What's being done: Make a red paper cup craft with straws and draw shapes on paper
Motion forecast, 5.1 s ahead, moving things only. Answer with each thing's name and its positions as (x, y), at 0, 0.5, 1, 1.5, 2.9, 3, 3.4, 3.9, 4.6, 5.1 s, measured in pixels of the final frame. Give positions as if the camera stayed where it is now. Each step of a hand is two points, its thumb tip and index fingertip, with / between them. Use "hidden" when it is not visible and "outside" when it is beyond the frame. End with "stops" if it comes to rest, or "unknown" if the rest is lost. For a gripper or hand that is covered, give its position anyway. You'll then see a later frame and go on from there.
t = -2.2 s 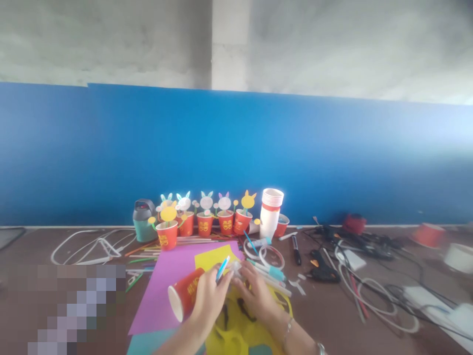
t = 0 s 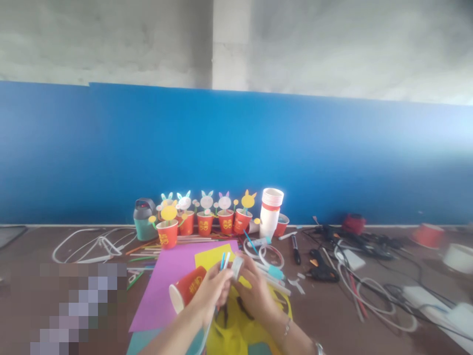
left hand: (237, 269)/(232, 270) (234, 277)/(227, 274) (235, 267)/(229, 272) (235, 264)/(228, 271) (234, 270)/(226, 276) stops
right hand: (236, 280)/(227, 264) (235, 280)/(226, 269) (234, 279)/(229, 276) (243, 283)/(233, 266) (243, 276)/(234, 268) (242, 274)/(236, 261) (243, 268)/(237, 263) (241, 271)/(236, 263) (242, 271)/(234, 270) (242, 270)/(234, 270)

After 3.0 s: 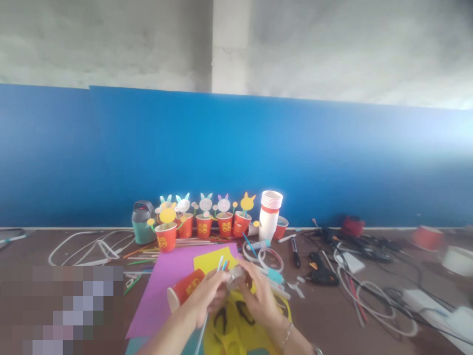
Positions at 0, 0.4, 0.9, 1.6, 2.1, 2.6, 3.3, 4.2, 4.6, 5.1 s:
left hand: (232, 272)/(225, 281) (228, 273)/(222, 280) (229, 273)/(224, 279) (232, 271)/(225, 279) (233, 273)/(224, 280) (230, 262)/(227, 273) (233, 265)/(226, 276) (235, 266)/(232, 268) (230, 269)/(230, 277) (232, 270)/(232, 273)
right hand: (241, 278)/(235, 264) (242, 272)/(236, 266) (240, 275)/(234, 267) (240, 275)/(233, 274) (241, 274)/(233, 273) (240, 276)/(236, 273) (242, 279)/(234, 269) (242, 275)/(235, 268) (240, 276)/(234, 269) (241, 273)/(239, 277)

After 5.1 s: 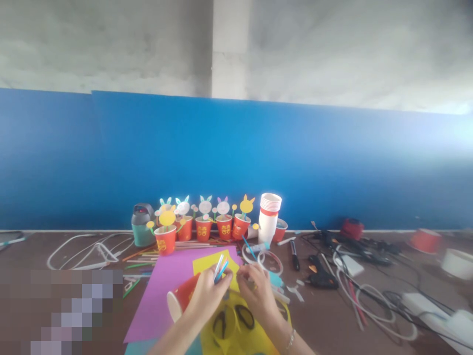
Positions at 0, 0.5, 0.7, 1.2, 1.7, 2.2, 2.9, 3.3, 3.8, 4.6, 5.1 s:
bundle of colored straws: (212, 290) (216, 291) (217, 291) (218, 293) (219, 294) (219, 293) (220, 300) (218, 302) (217, 299) stops
left hand: (231, 273)/(232, 276) (235, 267)/(234, 273) (234, 268)/(234, 278) (238, 272)/(235, 286) (239, 274)/(231, 292) (236, 271)/(229, 289) (240, 279)/(241, 300) (241, 283)/(237, 302) (235, 269)/(236, 296) (234, 278)/(233, 294) (234, 272)/(230, 289)
right hand: (240, 277)/(238, 280) (245, 269)/(245, 277) (243, 270)/(243, 277) (241, 272)/(242, 279) (241, 273)/(243, 280) (239, 273)/(240, 273) (239, 276)/(237, 289) (237, 279)/(236, 290) (238, 278)/(234, 273) (242, 280)/(237, 285) (240, 280)/(238, 292)

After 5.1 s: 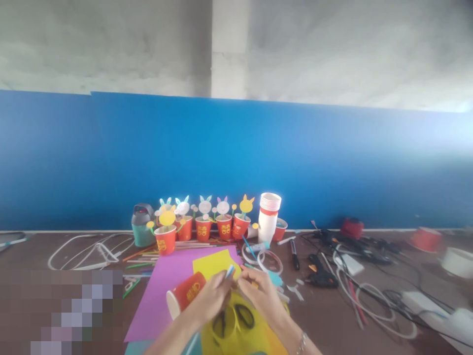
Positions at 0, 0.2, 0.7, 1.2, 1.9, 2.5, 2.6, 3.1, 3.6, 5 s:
bundle of colored straws: (217, 295) (217, 298) (221, 304) (219, 302) (220, 303) (218, 301) (219, 304) (220, 305) (219, 303) (219, 294)
left hand: (234, 272)/(230, 288) (240, 277)/(235, 297) (243, 290)/(239, 304) (238, 278)/(239, 298) (240, 280)/(241, 299) (239, 280)/(236, 299) (238, 285)/(235, 301) (233, 288)/(235, 302) (230, 281)/(232, 294) (240, 278)/(233, 284)
right hand: (240, 279)/(238, 291) (238, 278)/(238, 291) (241, 271)/(240, 285) (241, 272)/(243, 287) (242, 270)/(241, 284) (239, 279)/(239, 295) (240, 282)/(239, 296) (241, 285)/(241, 297) (235, 282)/(235, 291) (238, 278)/(236, 269)

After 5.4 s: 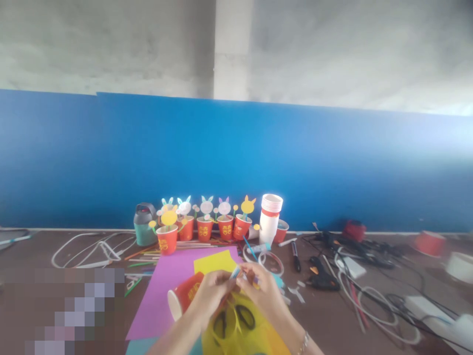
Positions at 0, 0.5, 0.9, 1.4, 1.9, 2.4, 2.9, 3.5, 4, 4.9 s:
left hand: (241, 277)/(239, 284) (240, 280)/(237, 289) (238, 280)/(234, 285) (239, 283)/(231, 290) (239, 275)/(233, 284) (239, 274)/(231, 281) (236, 274)/(230, 281) (237, 270)/(233, 285) (239, 273)/(235, 288) (240, 277)/(234, 295)
right hand: (239, 279)/(239, 268) (246, 268)/(239, 264) (241, 276)/(235, 267) stops

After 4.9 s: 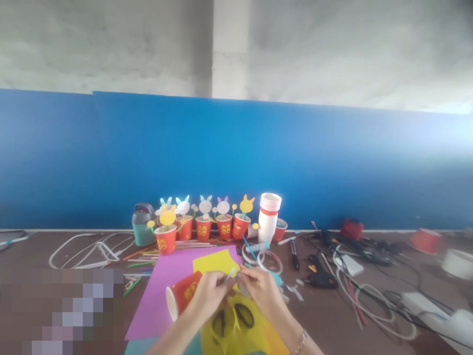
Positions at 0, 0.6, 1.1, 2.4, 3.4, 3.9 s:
bundle of colored straws: (219, 295) (219, 298) (219, 298) (218, 297) (209, 315) (215, 308)
left hand: (239, 276)/(233, 294) (242, 284)/(235, 306) (241, 283)/(234, 302) (237, 273)/(232, 295) (246, 308)/(232, 330) (240, 295)/(234, 319)

